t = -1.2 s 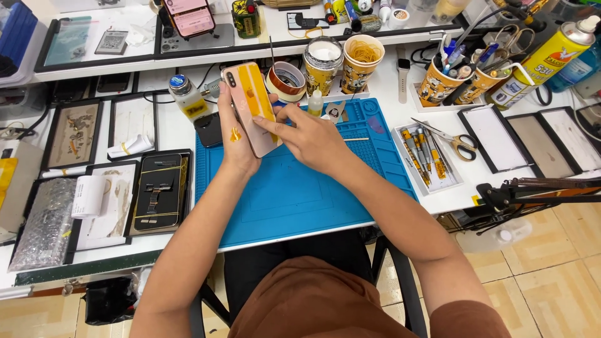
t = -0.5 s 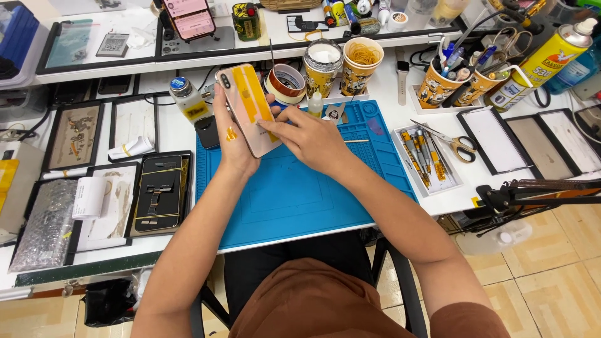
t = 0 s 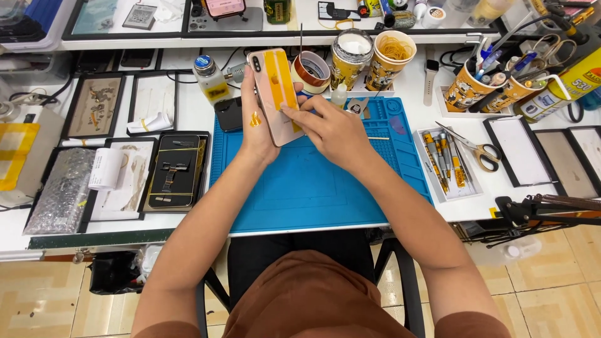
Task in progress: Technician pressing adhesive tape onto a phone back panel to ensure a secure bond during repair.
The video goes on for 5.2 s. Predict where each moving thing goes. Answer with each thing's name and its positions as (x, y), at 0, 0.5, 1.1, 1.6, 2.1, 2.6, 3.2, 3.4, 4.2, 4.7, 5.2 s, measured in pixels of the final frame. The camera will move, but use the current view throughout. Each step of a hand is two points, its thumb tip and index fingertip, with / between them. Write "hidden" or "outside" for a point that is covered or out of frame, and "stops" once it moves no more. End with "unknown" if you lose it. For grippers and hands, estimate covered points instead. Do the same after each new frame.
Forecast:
left hand: (243, 71)/(289, 68) (245, 73)/(288, 67) (247, 71)/(291, 69) (258, 76)/(291, 75) (258, 74)/(286, 74) (251, 70)/(283, 69) (233, 72)/(279, 62) (235, 73)/(279, 63) (249, 74)/(290, 68) (259, 74)/(298, 74) (258, 72)/(294, 75)
right hand: (300, 120)/(289, 113) (300, 119)/(286, 110) (306, 118)/(283, 110) (294, 132)/(273, 125) (299, 132)/(270, 123) (300, 129)/(269, 123) (303, 115)/(288, 103) (303, 115)/(287, 106) (308, 117)/(288, 105) (305, 117)/(285, 103) (294, 130)/(274, 119)

